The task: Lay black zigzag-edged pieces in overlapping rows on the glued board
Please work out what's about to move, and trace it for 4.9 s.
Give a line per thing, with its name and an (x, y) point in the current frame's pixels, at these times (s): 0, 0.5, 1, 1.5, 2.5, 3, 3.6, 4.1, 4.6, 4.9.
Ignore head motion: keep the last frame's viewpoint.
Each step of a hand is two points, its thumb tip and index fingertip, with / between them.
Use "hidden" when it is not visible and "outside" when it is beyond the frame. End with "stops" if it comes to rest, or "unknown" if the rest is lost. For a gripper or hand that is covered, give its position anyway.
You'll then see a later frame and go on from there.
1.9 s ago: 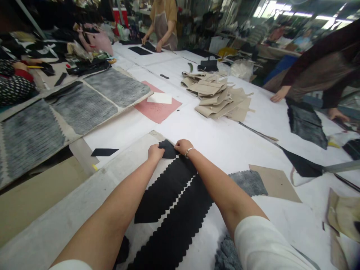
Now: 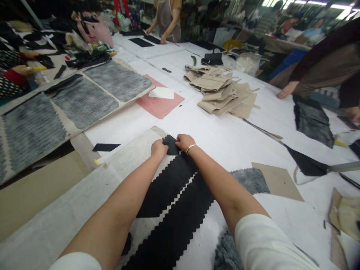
thin stack of black zigzag-edged pieces: (127, 243) (127, 243) (127, 243) (127, 243) (94, 244) (85, 251) outside outside (202, 267) outside
thick stack of black zigzag-edged pieces: (127, 245) (127, 245) (127, 245) (127, 245) (100, 244) (96, 247) (80, 266) outside (198, 262) (198, 269)
left hand: (166, 147)/(165, 146) (166, 146)/(163, 146) (166, 148)/(165, 139) (165, 151)/(168, 150) (94, 252)/(95, 248) (86, 263)/(83, 262) outside/(70, 269) outside unknown
right hand: (178, 143)/(178, 141) (177, 145)/(177, 145) (175, 145)/(175, 145) (175, 146)/(176, 146) (100, 250)/(118, 224) (87, 266)/(113, 235) outside/(80, 268) outside outside/(201, 269) outside

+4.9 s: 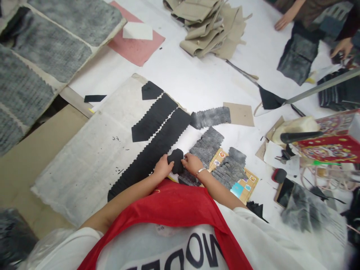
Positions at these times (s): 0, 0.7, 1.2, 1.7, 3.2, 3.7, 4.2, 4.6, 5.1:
thin stack of black zigzag-edged pieces: (176, 159) (175, 159) (174, 153) (148, 142) (125, 140) (125, 140) (130, 139) stops
left hand: (174, 163)/(170, 158) (173, 163)/(169, 159) (172, 161)/(170, 151) (147, 146)/(148, 143) (125, 145)/(128, 142) (125, 144)/(125, 141) (129, 142)/(128, 140) stops
right hand: (181, 161)/(183, 160) (179, 162)/(179, 161) (176, 159)/(177, 161) (151, 144)/(157, 146) (129, 141)/(136, 139) (130, 139)/(137, 135) (138, 135)/(140, 137) (139, 134)/(142, 136) (143, 129)/(143, 130)

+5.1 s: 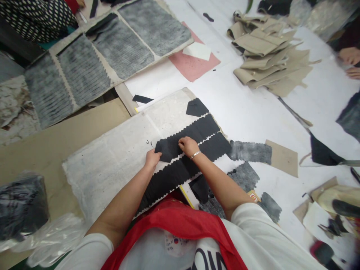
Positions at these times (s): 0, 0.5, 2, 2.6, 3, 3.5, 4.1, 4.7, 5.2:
thin stack of black zigzag-edged pieces: (165, 150) (165, 150) (161, 153) (160, 153) (159, 153) (160, 152) (159, 153) stops
left hand: (162, 154)/(163, 151) (161, 154)/(162, 151) (158, 156)/(159, 153) (157, 156)/(158, 154) (157, 156)/(157, 154) (156, 156)/(157, 154) (156, 156)/(156, 154) (154, 157)/(154, 155) (154, 157)/(154, 156)
right hand: (180, 144)/(179, 144) (176, 150)/(176, 149) (173, 151)/(171, 151) (173, 152)/(171, 151) (172, 154)/(168, 153) (172, 153)/(169, 152) (171, 154)/(168, 153) (170, 154)/(169, 153) (170, 155)/(165, 153)

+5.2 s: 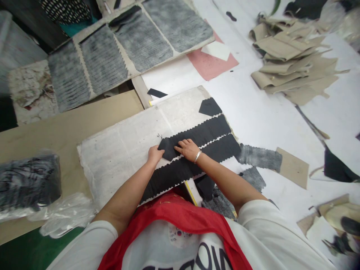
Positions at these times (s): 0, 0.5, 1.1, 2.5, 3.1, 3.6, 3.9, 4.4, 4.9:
thin stack of black zigzag-edged pieces: (166, 149) (165, 149) (164, 149) (160, 151) (158, 150) (155, 154) (155, 155) (157, 152) (158, 153)
left hand: (163, 151)/(163, 149) (161, 151)/(161, 150) (161, 151)/(161, 150) (156, 153)/(156, 151) (156, 152)/(156, 151) (154, 158)/(156, 154) (154, 159)/(156, 155) (154, 155)/(155, 152) (154, 155)/(155, 152)
right hand: (180, 150)/(175, 148) (179, 150)/(175, 148) (175, 152)/(171, 150) (172, 154)/(169, 153) (170, 153)/(166, 148) (160, 155)/(166, 153) (159, 155)/(166, 153) (165, 153)/(167, 155) (171, 149)/(170, 149)

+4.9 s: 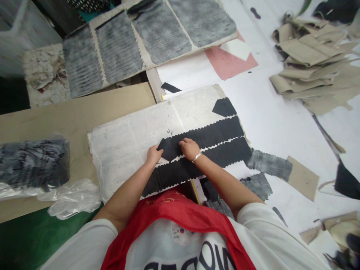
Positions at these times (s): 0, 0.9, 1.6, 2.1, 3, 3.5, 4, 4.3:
thin stack of black zigzag-edged pieces: (166, 149) (166, 149) (164, 150) (163, 149) (161, 150) (161, 150) stops
left hand: (163, 150)/(163, 148) (163, 150)/(163, 148) (160, 150)/(161, 148) (160, 150)/(159, 147) (157, 151)/(157, 147) (157, 151)/(156, 148) (155, 151)/(155, 148) (154, 152)/(153, 148)
right hand: (181, 146)/(180, 146) (178, 153)/(175, 150) (176, 153)/(174, 152) (175, 153)/(172, 151) (174, 154)/(172, 152) (173, 154)/(168, 152) stops

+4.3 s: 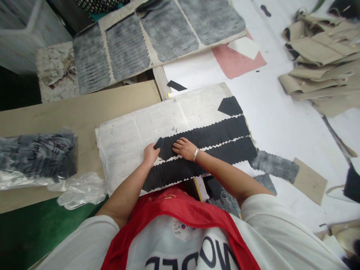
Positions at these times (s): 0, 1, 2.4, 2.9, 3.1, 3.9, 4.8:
thin stack of black zigzag-edged pieces: (163, 148) (159, 148) (161, 149) (161, 149) (161, 149) (158, 148) (155, 149)
left hand: (159, 148)/(158, 145) (155, 149)/(155, 146) (156, 150)/(155, 146) (155, 150)/(155, 146) (155, 150)/(155, 146) (155, 150)/(155, 148) (151, 152)/(154, 148)
right hand: (177, 152)/(173, 150) (173, 154)/(167, 151) (171, 154)/(168, 152) (172, 155)/(167, 152) (172, 154)/(166, 151) (168, 154)/(165, 152) (161, 153)/(165, 154)

